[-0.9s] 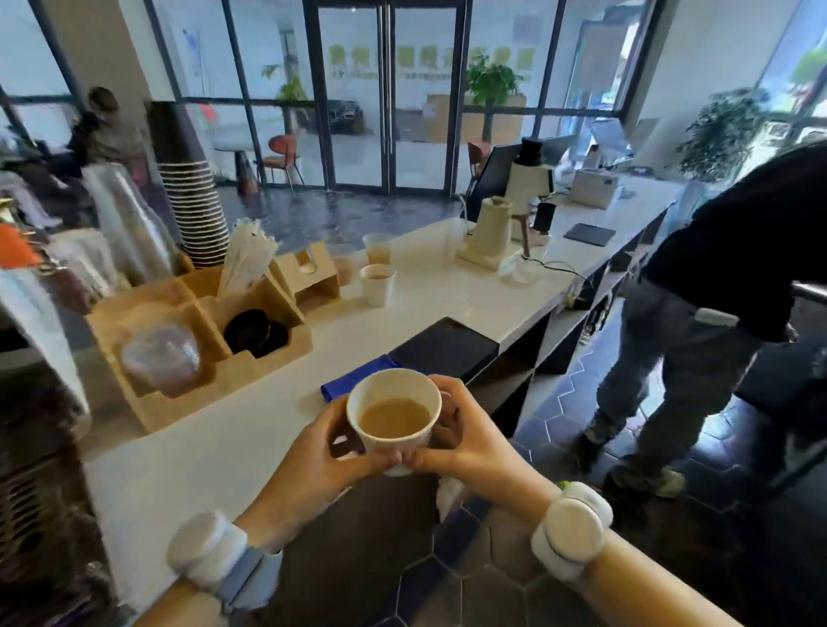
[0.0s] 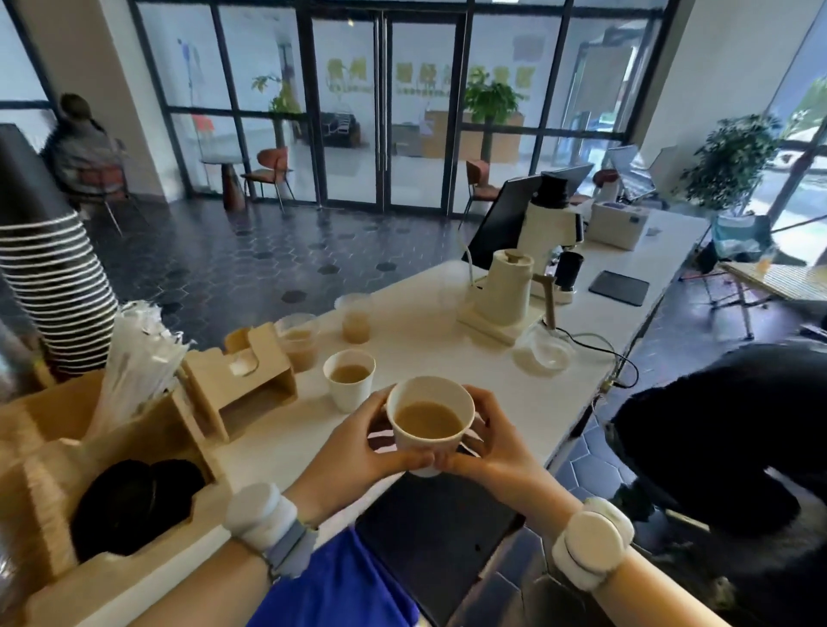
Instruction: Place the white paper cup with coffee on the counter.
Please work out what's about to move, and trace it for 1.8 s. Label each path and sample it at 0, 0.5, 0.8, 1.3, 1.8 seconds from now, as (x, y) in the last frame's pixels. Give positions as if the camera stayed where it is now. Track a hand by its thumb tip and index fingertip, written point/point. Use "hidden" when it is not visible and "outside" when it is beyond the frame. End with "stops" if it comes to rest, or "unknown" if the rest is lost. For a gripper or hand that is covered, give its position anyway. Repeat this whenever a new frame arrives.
white paper cup with coffee: (429, 419) (437, 348) (431, 340) (411, 347) (405, 346)
left hand: (434, 457)/(414, 387) (454, 366)/(418, 333) (451, 349)/(413, 324) (430, 356)/(385, 342) (422, 358)/(382, 343)
right hand: (435, 461)/(451, 398) (446, 367)/(444, 334) (443, 361)/(433, 330) (427, 366)/(412, 336) (422, 363)/(407, 332)

